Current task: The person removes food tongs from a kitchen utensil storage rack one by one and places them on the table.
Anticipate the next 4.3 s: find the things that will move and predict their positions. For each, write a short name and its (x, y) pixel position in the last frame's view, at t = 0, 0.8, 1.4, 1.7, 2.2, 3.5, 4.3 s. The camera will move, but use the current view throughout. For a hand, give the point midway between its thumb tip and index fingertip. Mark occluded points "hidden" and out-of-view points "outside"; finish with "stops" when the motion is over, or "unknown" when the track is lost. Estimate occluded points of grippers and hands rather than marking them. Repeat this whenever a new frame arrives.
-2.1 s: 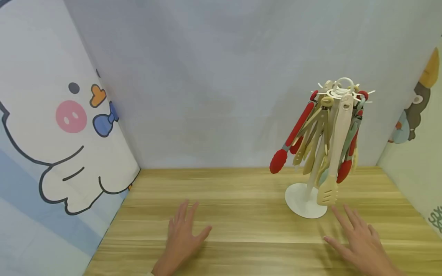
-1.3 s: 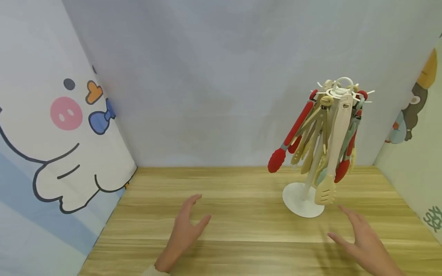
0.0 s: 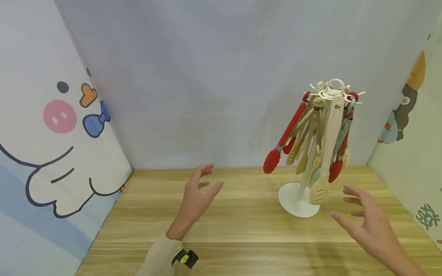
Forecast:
left hand: (216, 171) (233, 151) (242, 139) (248, 132) (256, 118) (281, 100) (310, 86)
right hand: (327, 197) (330, 182) (330, 174) (332, 168) (334, 156) (331, 130) (326, 124)

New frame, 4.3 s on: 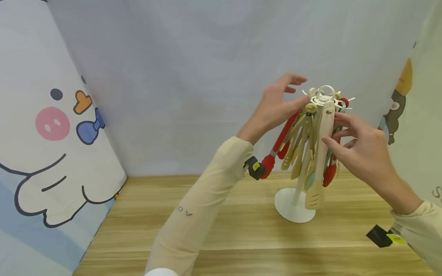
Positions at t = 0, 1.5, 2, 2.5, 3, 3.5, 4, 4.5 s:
cream slotted tongs: (322, 156) (321, 156) (322, 157) (328, 158) (327, 156) (328, 156) (325, 161) (320, 171)
left hand: (302, 92) (311, 105) stops
right hand: (319, 129) (320, 125) (319, 128) (321, 129) (324, 127) (328, 127) (323, 136) (315, 146)

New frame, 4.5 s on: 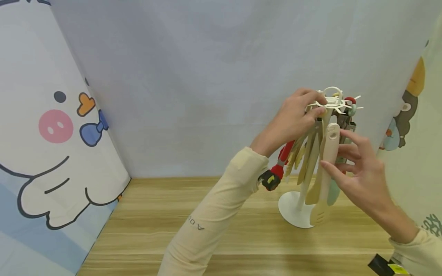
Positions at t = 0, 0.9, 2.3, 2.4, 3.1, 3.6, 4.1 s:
cream slotted tongs: (327, 175) (324, 201) (353, 216) (353, 217) (354, 222) (353, 227) (348, 231)
right hand: (322, 150) (314, 170) (340, 176) (341, 175) (341, 178) (334, 188) (326, 188)

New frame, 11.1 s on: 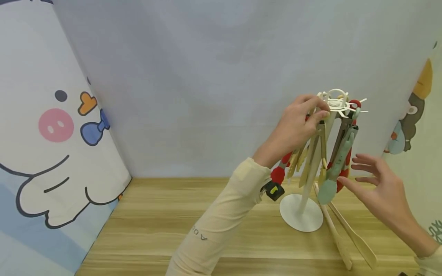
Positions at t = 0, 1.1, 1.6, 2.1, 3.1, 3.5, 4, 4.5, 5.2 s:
mint green tongs: (341, 159) (341, 157) (342, 159) (349, 159) (369, 165) (373, 170) (377, 177) (378, 183) (378, 187)
right hand: (338, 166) (329, 157) (329, 163) (338, 164) (357, 168) (361, 171) (364, 173) (365, 176) (363, 179)

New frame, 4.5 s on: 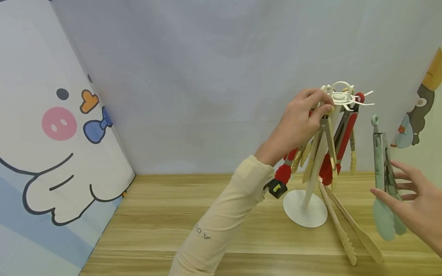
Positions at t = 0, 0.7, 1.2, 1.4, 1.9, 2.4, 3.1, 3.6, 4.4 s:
mint green tongs: (384, 179) (384, 183) (385, 191) (385, 194) (384, 200) (382, 206) (379, 216) (375, 222) (372, 225)
right hand: (370, 172) (369, 174) (369, 181) (368, 183) (366, 190) (363, 197) (361, 206) (359, 215) (358, 217)

